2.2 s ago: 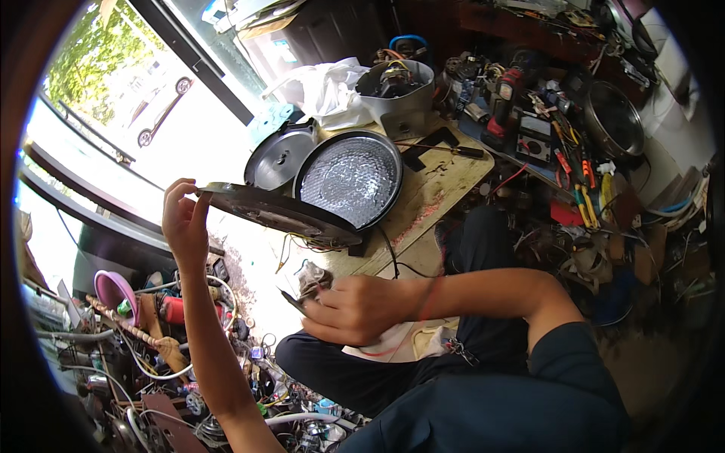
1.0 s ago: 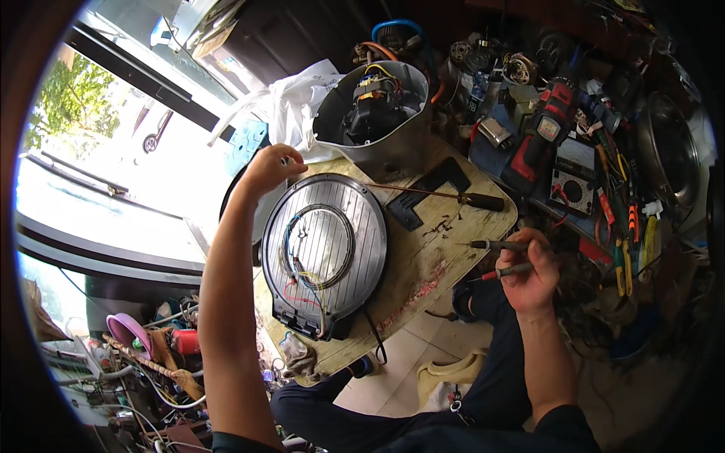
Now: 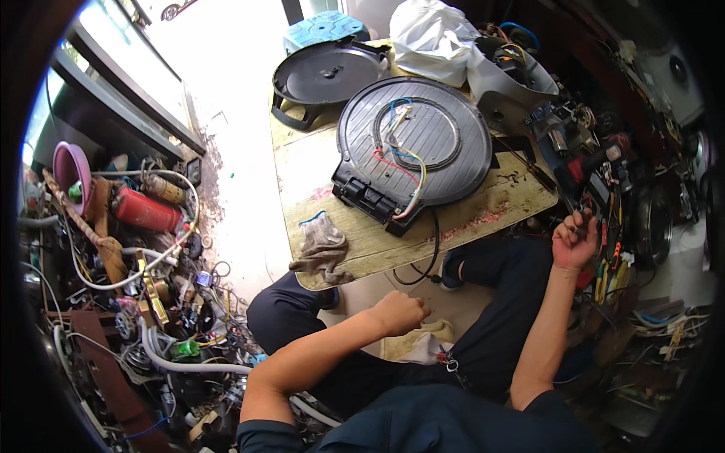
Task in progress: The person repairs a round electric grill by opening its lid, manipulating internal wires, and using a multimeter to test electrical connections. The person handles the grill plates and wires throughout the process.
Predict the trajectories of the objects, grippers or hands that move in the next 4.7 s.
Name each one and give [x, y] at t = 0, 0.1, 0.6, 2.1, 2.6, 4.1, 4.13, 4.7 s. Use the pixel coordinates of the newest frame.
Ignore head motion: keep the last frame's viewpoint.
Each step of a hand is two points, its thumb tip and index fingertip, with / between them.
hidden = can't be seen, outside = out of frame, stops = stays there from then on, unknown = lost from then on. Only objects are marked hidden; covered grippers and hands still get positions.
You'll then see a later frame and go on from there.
multimeter probe with red lead: [578, 230] [576, 226] [569, 206] stops
multimeter probe with black lead: [582, 215] [582, 211] [572, 191] stops
right hand: [594, 218]/[586, 208] [593, 213]/[584, 205] [585, 192]/[575, 187] stops

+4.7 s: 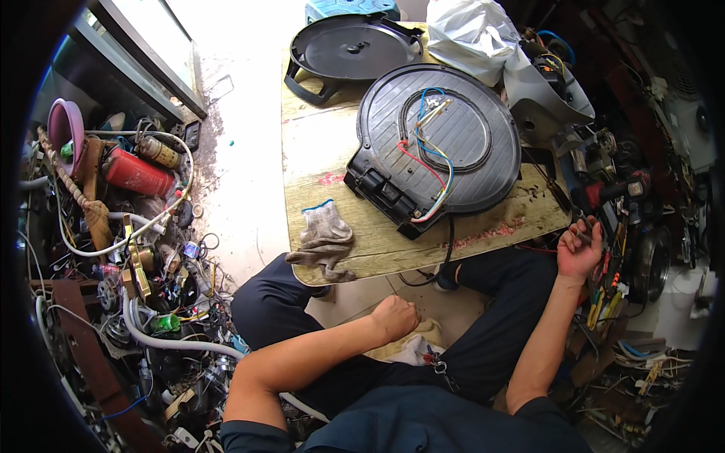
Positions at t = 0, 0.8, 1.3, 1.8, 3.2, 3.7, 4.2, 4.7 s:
multimeter probe with red lead: [582, 236] hidden hidden hidden [584, 243] [582, 256] [584, 262] [577, 255]
multimeter probe with black lead: [587, 223] hidden hidden hidden [587, 227] [589, 243] [590, 248] [582, 241]
left hand: [409, 319]/[405, 318] [410, 321]/[405, 319] [409, 319]/[404, 319] [407, 320]/[404, 319] [396, 319]/[394, 318] [405, 310]/[402, 298] [399, 265]/[397, 250] [404, 282]/[399, 261]
right hand: [599, 225]/[591, 216] [598, 223]/[590, 215] [579, 219]/[588, 215] [578, 219]/[585, 215] [600, 232]/[593, 222] [601, 248]/[595, 238] [603, 254]/[597, 245] [595, 246]/[588, 238]

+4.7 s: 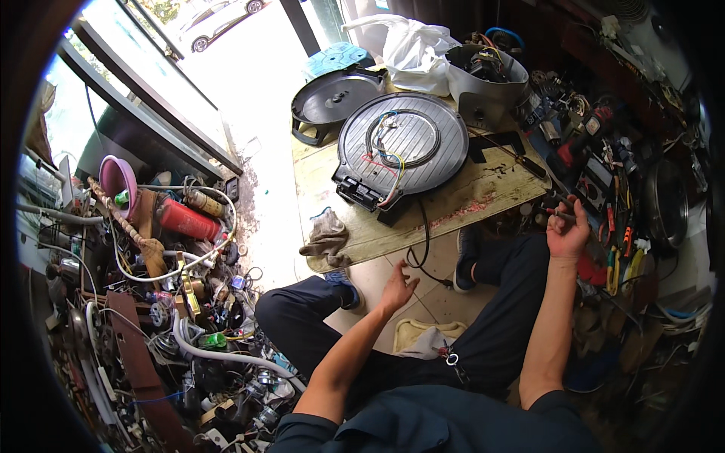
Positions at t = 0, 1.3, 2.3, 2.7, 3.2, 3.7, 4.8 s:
multimeter probe with red lead: [564, 216] [544, 206] [464, 284] [519, 235] [556, 190] [581, 173] [458, 230]
multimeter probe with black lead: [565, 200] [541, 190] [450, 256] [508, 196] [549, 168] [582, 154] [452, 210]
black power cord with plug: [419, 260] [421, 267] [449, 304] [469, 298] [474, 275] [396, 285] [433, 247]
left hand: [417, 281]/[411, 263] [378, 286]/[387, 298] [453, 324]/[450, 324] [426, 324]/[422, 321] [412, 310]/[402, 300] [378, 256]/[378, 250] [418, 234]/[423, 223]
right hand: [580, 202]/[570, 196] [561, 189]/[549, 186] [449, 279]/[451, 267] [521, 223]/[510, 216] [550, 169]/[546, 158] [601, 156]/[584, 148] [464, 220]/[456, 211]

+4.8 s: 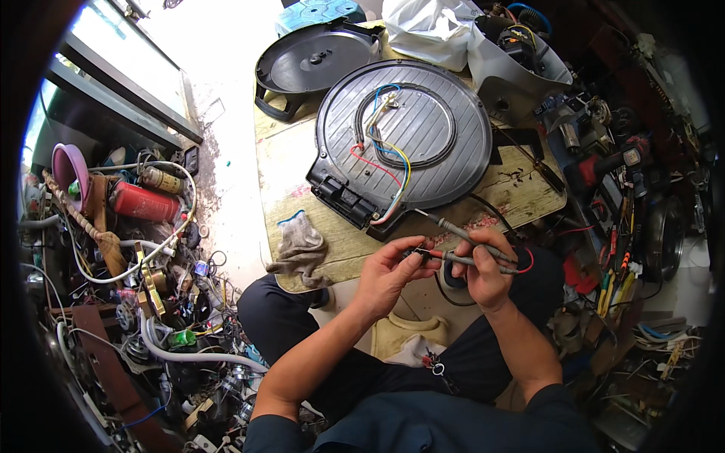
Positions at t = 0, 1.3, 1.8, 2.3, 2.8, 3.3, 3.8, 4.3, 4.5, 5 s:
multimeter probe with red lead: [470, 262] [449, 275] [434, 283] [432, 283] [436, 280] [432, 282] [438, 281] [419, 281] [414, 281] [412, 281]
multimeter probe with black lead: [464, 234] [485, 215] [473, 206] [474, 209] [462, 237] [437, 265] [441, 262] [481, 205] [475, 203] [475, 204]
black power cord with plug: [439, 283] [437, 258] [446, 258] [443, 261] [423, 257] [406, 254] [411, 257] [432, 261] stops
left hand: [415, 255]/[422, 239] [389, 252]/[395, 248] [383, 256]/[388, 252] [384, 256]/[389, 252] [380, 253]/[386, 247] [380, 251]/[384, 245] [382, 255]/[377, 246] [365, 258]/[357, 249] [365, 258]/[357, 248] [366, 258]/[358, 230]
right hand: [479, 250]/[471, 236] [476, 223]/[479, 207] [461, 207]/[467, 195] [463, 208]/[468, 196] [446, 267]/[454, 253] [429, 299]/[434, 285] [438, 290]/[439, 279] [463, 199]/[467, 191] [460, 199]/[467, 192] unknown

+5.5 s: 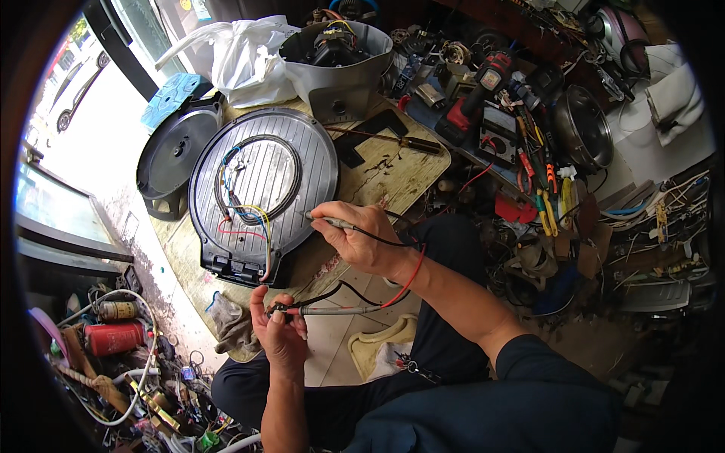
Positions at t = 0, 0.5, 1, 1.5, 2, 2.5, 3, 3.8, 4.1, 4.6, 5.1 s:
multimeter probe with red lead: [328, 310] [330, 322] [324, 312] [332, 325] [335, 326] [334, 327] [336, 326] [398, 161] [420, 131] [416, 133] [412, 133]
multimeter probe with black lead: [333, 222] [324, 292] [328, 301] [328, 309] [337, 228] [328, 225] [329, 299] [405, 155] [424, 126] [422, 128] [417, 127]
black power cord with plug: [339, 284] [307, 303] [304, 313] [298, 327] [337, 290] [340, 289] [318, 318] [347, 306] [349, 302] [348, 306] [353, 307]
left hand: [278, 310]/[263, 285] [278, 316]/[266, 297] [270, 311]/[287, 302] [280, 310]/[294, 305] [273, 321]/[286, 315] [273, 321]/[285, 317] [279, 318]/[294, 313] [330, 318]/[323, 301] [343, 319]/[329, 294] stops
right hand: [318, 227]/[321, 217] [339, 322]/[330, 314] [344, 331]/[334, 325] [343, 323]/[327, 322] [316, 229]/[313, 211] [309, 227]/[312, 214] [345, 321]/[335, 314] [435, 177]/[415, 153] [459, 131]/[432, 126] [453, 128]/[426, 125] [448, 127]/[419, 127]

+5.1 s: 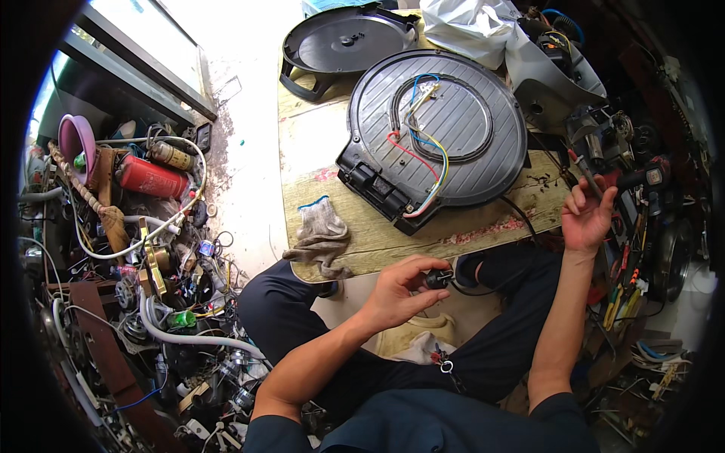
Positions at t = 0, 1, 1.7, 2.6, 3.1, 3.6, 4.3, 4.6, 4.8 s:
multimeter probe with red lead: [588, 176] [581, 172] [578, 170] stops
multimeter probe with black lead: [595, 173] [588, 168] [585, 168] stops

